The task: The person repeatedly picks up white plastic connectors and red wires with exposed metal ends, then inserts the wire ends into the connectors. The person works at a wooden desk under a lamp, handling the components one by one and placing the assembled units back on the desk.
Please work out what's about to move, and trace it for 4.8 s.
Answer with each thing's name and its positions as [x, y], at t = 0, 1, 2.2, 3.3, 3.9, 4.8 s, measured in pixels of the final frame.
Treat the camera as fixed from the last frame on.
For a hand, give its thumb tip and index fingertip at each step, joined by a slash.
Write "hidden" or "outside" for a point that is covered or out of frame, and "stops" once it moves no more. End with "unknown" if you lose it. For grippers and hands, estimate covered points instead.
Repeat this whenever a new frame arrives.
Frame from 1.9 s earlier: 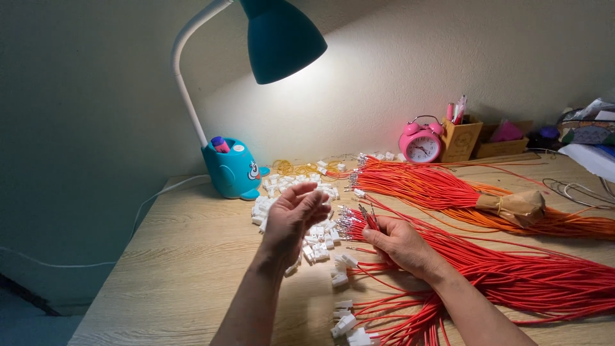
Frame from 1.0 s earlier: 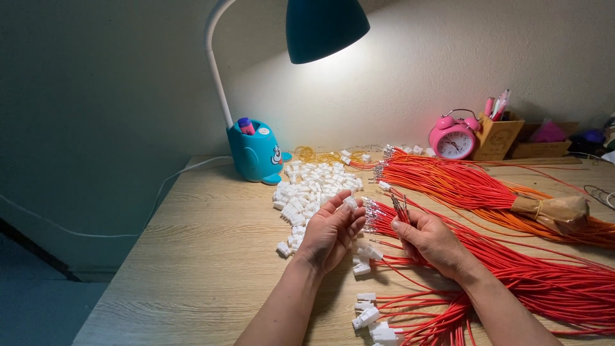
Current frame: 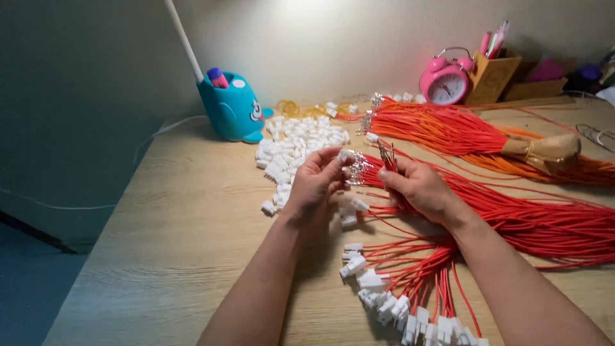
small bunch of red wires: [390, 165] [386, 171] [390, 167] [420, 178] [396, 172] [395, 173]
white plastic connector: [344, 156] [346, 169] [353, 171] [388, 189] [362, 176] [364, 180]
left hand: [344, 157]/[342, 150] [342, 170]/[346, 161] [349, 168]/[351, 164] [383, 189]/[383, 184] [359, 173]/[361, 167] [366, 177]/[362, 173]
right hand: [379, 174]/[385, 184] [374, 179]/[384, 192] [373, 178]/[377, 180] [409, 189]/[401, 192] [381, 185]/[384, 188] [380, 186]/[381, 187]

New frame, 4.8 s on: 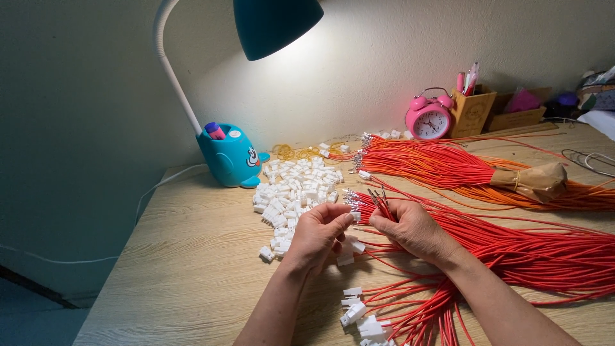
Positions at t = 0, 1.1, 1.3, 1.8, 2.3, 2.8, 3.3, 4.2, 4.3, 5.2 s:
small bunch of red wires: [384, 209] [386, 200] [387, 201] [386, 200] [382, 207] [381, 211] [375, 225] [378, 207] stops
white plastic connector: [355, 217] [360, 248] [355, 244] hidden hidden hidden hidden hidden hidden hidden
left hand: [356, 215]/[352, 211] [361, 255]/[356, 254] [344, 216]/[346, 213] [358, 248]/[360, 248] [358, 233]/[364, 221] [355, 233]/[357, 227] [343, 227]/[343, 219] [330, 242]/[330, 234] [331, 236]/[330, 229] [351, 215]/[345, 198]
right hand: [371, 223]/[372, 223] [372, 203]/[379, 216] [373, 204]/[379, 216] [370, 204]/[377, 222] [370, 213]/[376, 219] [371, 221]/[375, 222] [369, 235]/[378, 232] [371, 215]/[373, 214] [374, 215]/[374, 213] [362, 220]/[370, 223]

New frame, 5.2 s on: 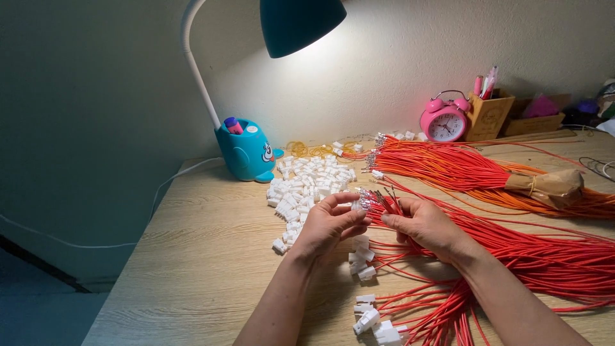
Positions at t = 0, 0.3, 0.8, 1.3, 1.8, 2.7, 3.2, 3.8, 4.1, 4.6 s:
white plastic connector: [357, 206] [356, 203] [362, 208] [362, 210] [369, 213] [376, 217] [373, 222] [370, 249] stops
left hand: [364, 212]/[358, 195] [352, 201]/[353, 196] [356, 202]/[354, 202] [357, 203]/[355, 202] [364, 209]/[362, 204] [374, 213]/[371, 205] [373, 218]/[369, 212] [376, 217]/[370, 212] [374, 221]/[371, 217] [340, 213]/[343, 207]
right hand: [375, 217]/[382, 221] [377, 222]/[385, 220] [377, 222]/[382, 221] [378, 226]/[382, 227] [380, 225]/[384, 228] [377, 225]/[380, 229] [377, 224]/[386, 233] stops

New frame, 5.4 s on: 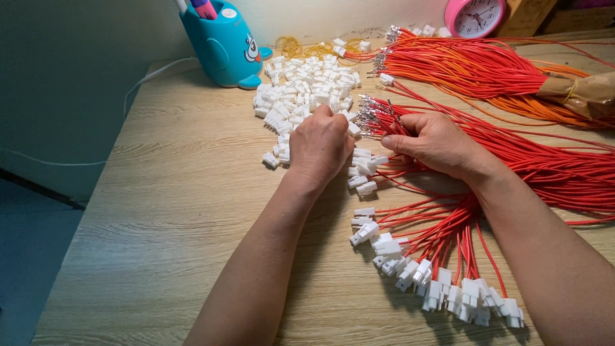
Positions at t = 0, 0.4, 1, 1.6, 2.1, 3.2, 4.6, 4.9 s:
left hand: [343, 136]/[340, 132] [346, 138]/[341, 130] [369, 131]/[366, 113] [357, 132]/[368, 121] [354, 131]/[365, 120] [360, 131]/[365, 123] [365, 126]/[372, 122] [366, 127]/[370, 124]
right hand: [380, 143]/[390, 150] [382, 143]/[389, 149] [385, 141]/[392, 147] [386, 141]/[391, 146] [389, 140]/[395, 146] [388, 141]/[391, 137] stops

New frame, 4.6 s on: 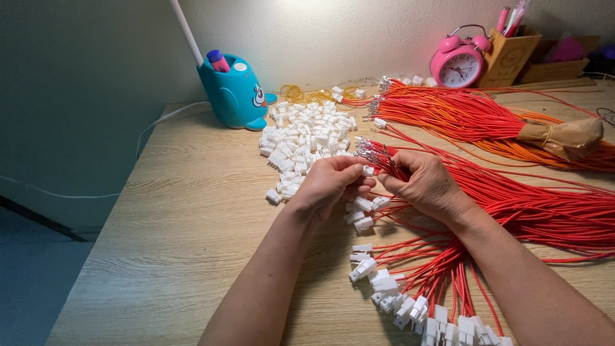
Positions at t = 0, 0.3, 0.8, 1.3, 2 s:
white plastic connector: [368, 171] [368, 171] [370, 172] [370, 175] [361, 194]
left hand: [362, 167]/[368, 163] [363, 167]/[367, 164] [364, 168]/[368, 164] [364, 172]/[368, 167] [339, 147]/[344, 141]

